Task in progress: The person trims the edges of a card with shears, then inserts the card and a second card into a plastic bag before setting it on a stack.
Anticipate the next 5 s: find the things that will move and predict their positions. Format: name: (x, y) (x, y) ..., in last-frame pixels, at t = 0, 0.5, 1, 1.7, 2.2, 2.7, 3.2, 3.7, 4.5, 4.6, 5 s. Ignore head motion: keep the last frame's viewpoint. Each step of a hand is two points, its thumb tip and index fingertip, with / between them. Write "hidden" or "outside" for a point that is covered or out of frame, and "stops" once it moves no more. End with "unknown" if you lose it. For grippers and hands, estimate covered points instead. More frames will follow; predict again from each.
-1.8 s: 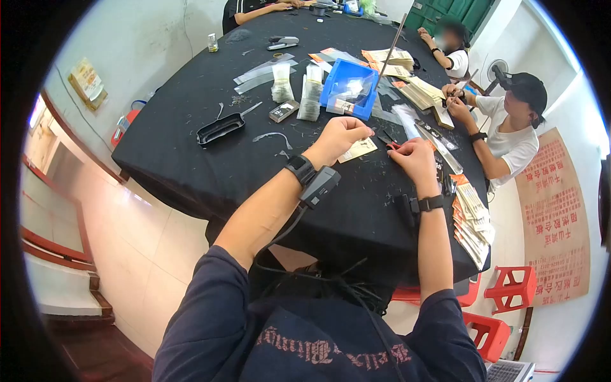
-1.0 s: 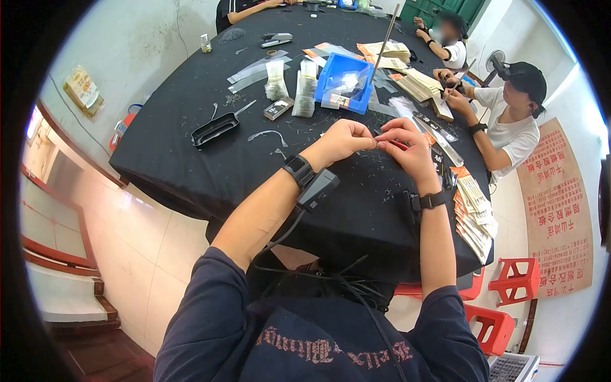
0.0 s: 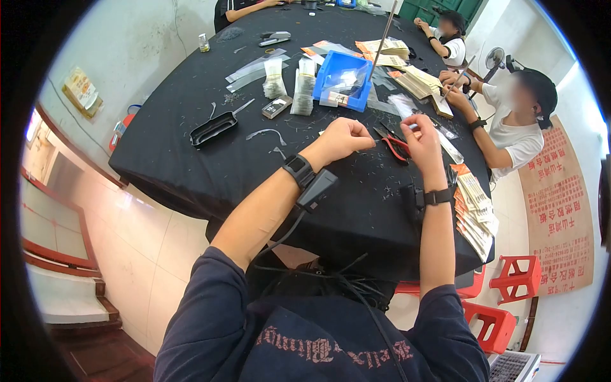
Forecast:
black shears: (391, 134) (395, 137) (399, 141) (406, 125) (385, 136) stops
left hand: (372, 144)/(369, 146) (369, 135)/(367, 137) (369, 131)/(366, 134) (360, 115)/(357, 116) stops
right hand: (403, 129)/(406, 127) (406, 145)/(411, 145) (409, 146)/(415, 148) (404, 123)/(399, 129) (386, 148)/(395, 144) (386, 148)/(395, 144) (385, 150)/(394, 146) (387, 149)/(395, 145) stops

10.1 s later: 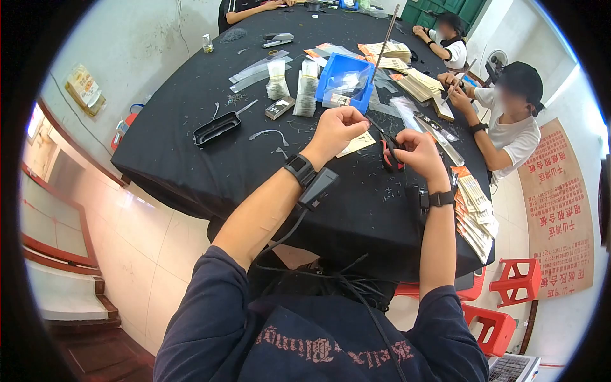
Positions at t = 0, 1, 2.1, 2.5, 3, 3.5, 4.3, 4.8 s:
cream card with fishing hooks: (356, 143) (356, 143) (356, 147) (365, 142) (374, 133) (376, 134) stops
black shears: (387, 137) (401, 134) hidden hidden hidden hidden hidden hidden
left hand: (367, 125)/(366, 127) (367, 123)/(365, 125) (366, 133)/(364, 135) (370, 136)/(369, 138) (370, 135)/(368, 135) (374, 141)/(372, 142) stops
right hand: (393, 151)/(396, 149) (401, 140)/(407, 134) (377, 144)/(377, 140) (386, 137)/(384, 136) (390, 136)/(392, 127) stops

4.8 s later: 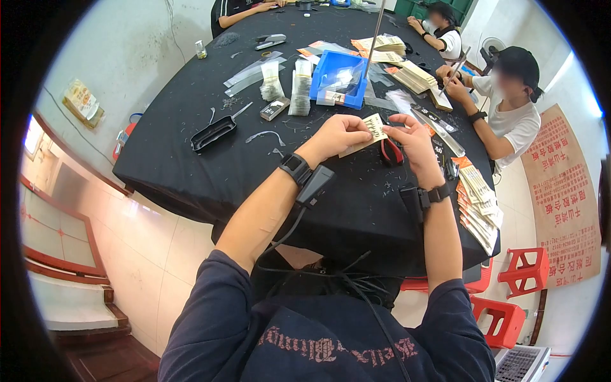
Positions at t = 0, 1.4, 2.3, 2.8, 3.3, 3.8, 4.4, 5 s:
cream card with fishing hooks: (368, 133) (386, 107) (387, 113) (386, 112) (390, 110) (389, 115) stops
left hand: (370, 137)/(369, 138) (355, 111)/(357, 100) (359, 125)/(359, 130) (360, 125)/(361, 126) (363, 119)/(364, 123) stops
right hand: (385, 129)/(389, 120) (415, 115)/(419, 104) (415, 116)/(418, 105) (416, 116)/(419, 104) (417, 116)/(416, 104) (408, 120)/(402, 124) stops

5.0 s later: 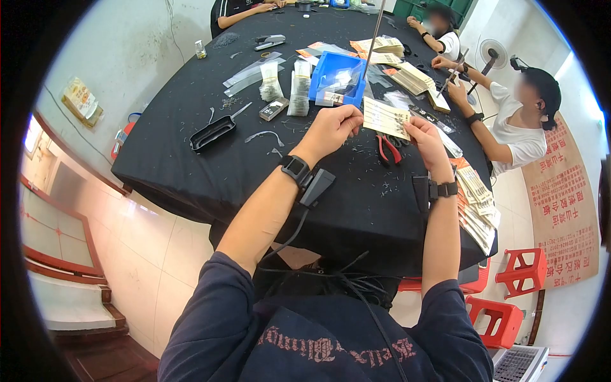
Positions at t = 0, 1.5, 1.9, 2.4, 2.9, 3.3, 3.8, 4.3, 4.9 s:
cream card with fishing hooks: (387, 118) (374, 115) (377, 116) (373, 118) (375, 117) (381, 114) (378, 118) (379, 120) (386, 118)
left hand: (362, 120)/(360, 124) (357, 111)/(359, 104) (345, 99)/(350, 90) (352, 105)/(357, 93) (363, 116)/(367, 105) (359, 108)/(367, 115) (364, 115)/(371, 123) (363, 114)/(365, 120) (355, 105)/(363, 109)
right hand: (404, 123)/(399, 125) (391, 121)/(384, 121) (394, 122)/(387, 122) (388, 125)/(378, 124) (390, 126)/(377, 123) (391, 125)/(379, 128) (388, 128)/(379, 129) (389, 129)/(382, 131) (401, 124)/(390, 122)

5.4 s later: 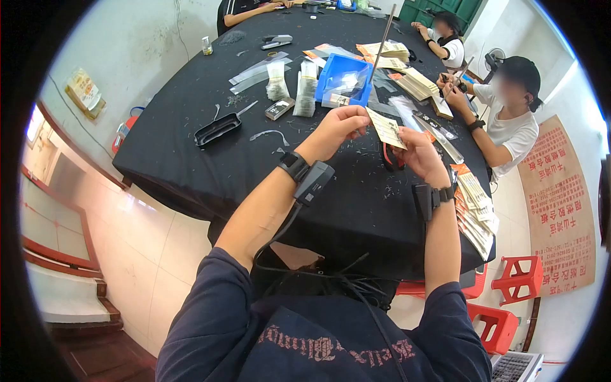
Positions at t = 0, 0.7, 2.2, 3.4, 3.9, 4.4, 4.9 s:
cream card with fishing hooks: (386, 128) (397, 120) (392, 123) (372, 113) (372, 112) (370, 112) (384, 110)
left hand: (366, 118)/(369, 124) (370, 127)/(369, 131) (371, 132)/(374, 135) (351, 101)/(356, 88) (349, 101)/(355, 89) (349, 102)/(355, 92) (360, 113)/(366, 108)
right hand: (401, 132)/(391, 128) (410, 126)/(402, 126) (412, 125)/(401, 122) (390, 124)/(383, 123) (381, 128)/(375, 125) (379, 131)/(375, 124) (406, 121)/(399, 118)

